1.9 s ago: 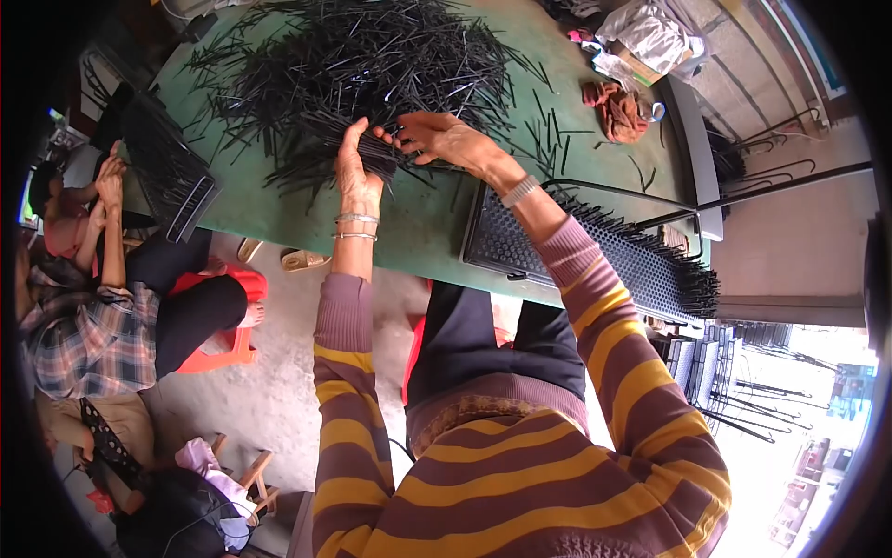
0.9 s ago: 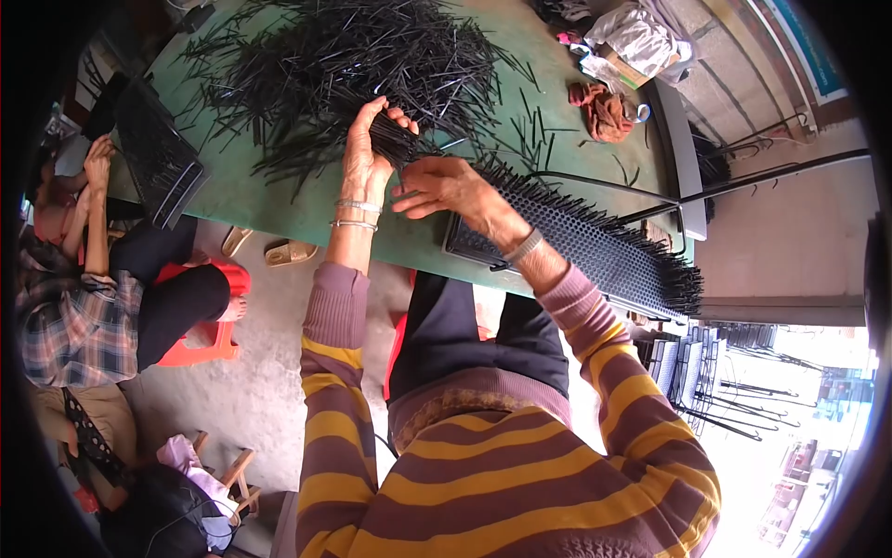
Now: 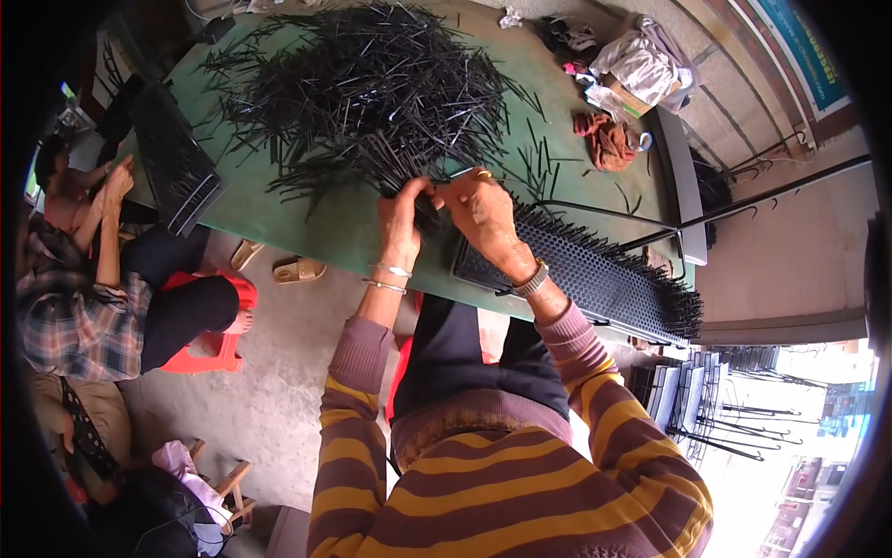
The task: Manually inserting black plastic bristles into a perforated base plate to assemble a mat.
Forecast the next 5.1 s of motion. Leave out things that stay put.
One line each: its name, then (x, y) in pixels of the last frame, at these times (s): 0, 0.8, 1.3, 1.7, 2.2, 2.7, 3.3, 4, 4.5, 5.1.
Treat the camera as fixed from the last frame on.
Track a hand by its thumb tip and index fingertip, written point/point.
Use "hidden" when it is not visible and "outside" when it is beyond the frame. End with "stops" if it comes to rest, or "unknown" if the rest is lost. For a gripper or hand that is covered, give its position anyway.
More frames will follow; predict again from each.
bundle of black plastic bristles: (399, 174) (411, 193) (402, 214) (398, 204) (478, 259) (476, 277) (467, 279) (470, 285) stops
left hand: (426, 178)/(426, 182) (427, 202)/(420, 189) (420, 212)/(414, 203) (418, 196)/(414, 190) (496, 258)/(506, 262) (497, 272)/(505, 271) (481, 265)/(487, 266) (487, 277)/(490, 282) stops
right hand: (441, 195)/(448, 196) (398, 200)/(418, 164) (415, 196)/(422, 174) (442, 192)/(441, 174) (501, 237)/(499, 237) (507, 242)/(501, 246) (543, 198)/(544, 199) (504, 199)/(504, 192) (498, 200)/(500, 192) (498, 235)/(496, 229)

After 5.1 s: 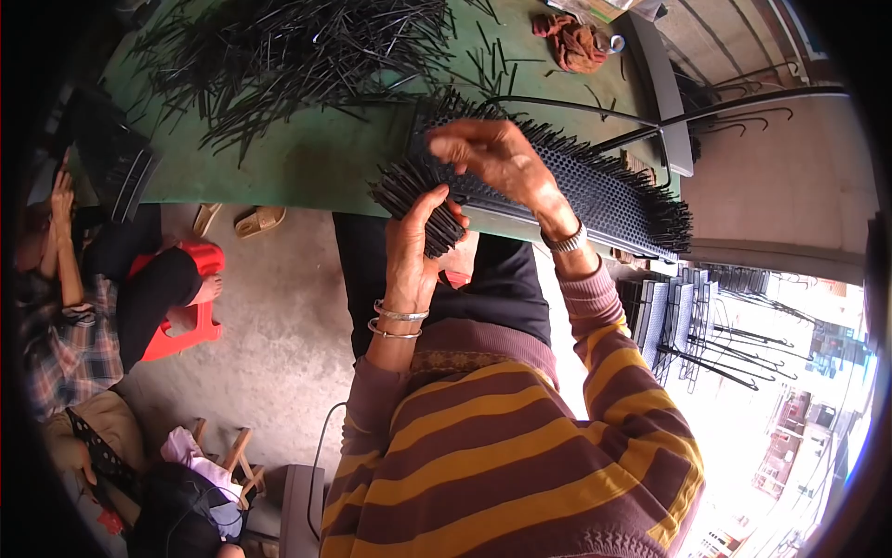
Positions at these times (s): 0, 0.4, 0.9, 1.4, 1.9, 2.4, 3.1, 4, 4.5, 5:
bundle of black plastic bristles: (417, 204) (422, 203) (416, 198) (414, 201) (423, 200) (421, 205) (422, 206) (434, 206) stops
single black plastic bristle: hidden (450, 178) (446, 179) (457, 180) (468, 107) (453, 104) hidden hidden hidden hidden
left hand: (438, 186)/(444, 192) (448, 186)/(453, 185) (439, 179)/(445, 180) (437, 182)/(440, 182) (444, 182)/(450, 184) (443, 186)/(447, 193) (443, 189)/(445, 197) (462, 195)/(465, 195) (454, 191)/(460, 191) (460, 191)/(463, 202)
right hand: (439, 141)/(439, 135) (439, 161)/(437, 157) (441, 149)/(438, 148) (465, 145)/(464, 147) (489, 93)/(490, 94) (467, 93)/(467, 92) (463, 104)/(458, 89) (466, 170)/(466, 170) (506, 109)/(511, 107) (504, 114)/(506, 112)

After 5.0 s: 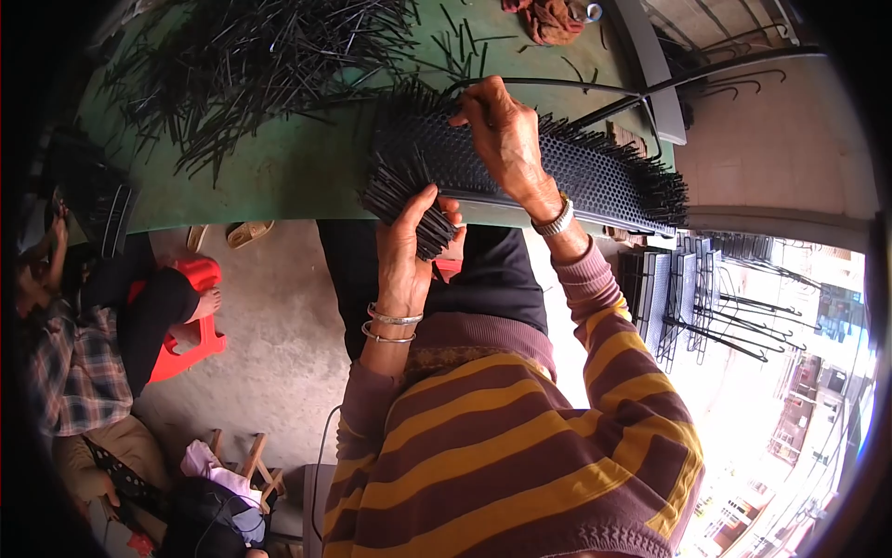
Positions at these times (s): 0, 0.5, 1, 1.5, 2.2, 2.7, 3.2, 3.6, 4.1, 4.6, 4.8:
single black plastic bristle: hidden hidden hidden hidden (454, 190) (472, 102) (471, 100) (464, 97) (457, 98) (456, 92) hidden
right hand: (469, 98)/(472, 96) (456, 93)/(455, 91) (438, 91)/(437, 85) (438, 142)/(436, 122) (470, 150)/(465, 149) (488, 93)/(490, 89) (487, 92)/(490, 89) (479, 89)/(482, 86) (470, 92)/(469, 87) (469, 86)/(469, 80) (458, 92)/(456, 85)

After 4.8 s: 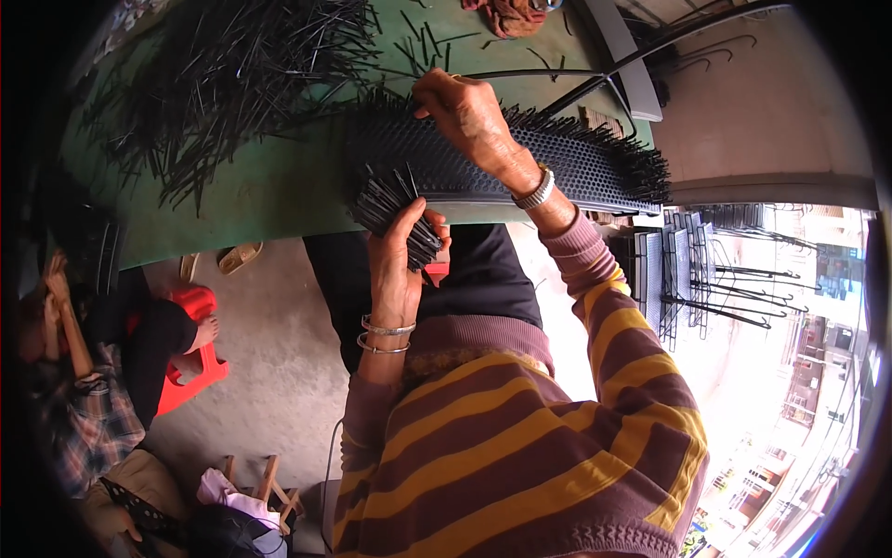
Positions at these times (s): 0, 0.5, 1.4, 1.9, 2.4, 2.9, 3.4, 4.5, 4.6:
bundle of black plastic bristles: (397, 215) (393, 219) (453, 205) (441, 228) (416, 223) stops
left hand: (421, 197)/(428, 210) (408, 199)/(416, 200) (474, 187)/(480, 186) (466, 214)/(466, 214) (434, 207)/(443, 213) (436, 208)/(444, 215) (434, 205)/(441, 214) (437, 206)/(438, 204) (437, 204)/(438, 203)
right hand: (424, 97)/(422, 90) (407, 112)/(405, 101) (495, 168)/(486, 163) (481, 189)/(475, 189) (477, 97)/(476, 95) (473, 103)/(475, 97) (469, 100)/(460, 90) (449, 177)/(442, 170) (453, 175)/(447, 171)

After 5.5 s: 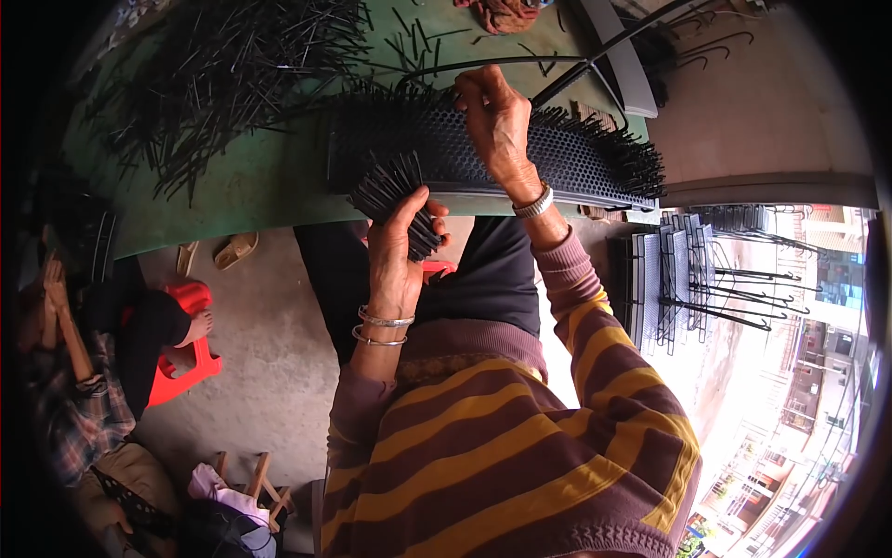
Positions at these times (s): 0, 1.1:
right hand: (465, 84)/(466, 81) (434, 165)/(430, 164)

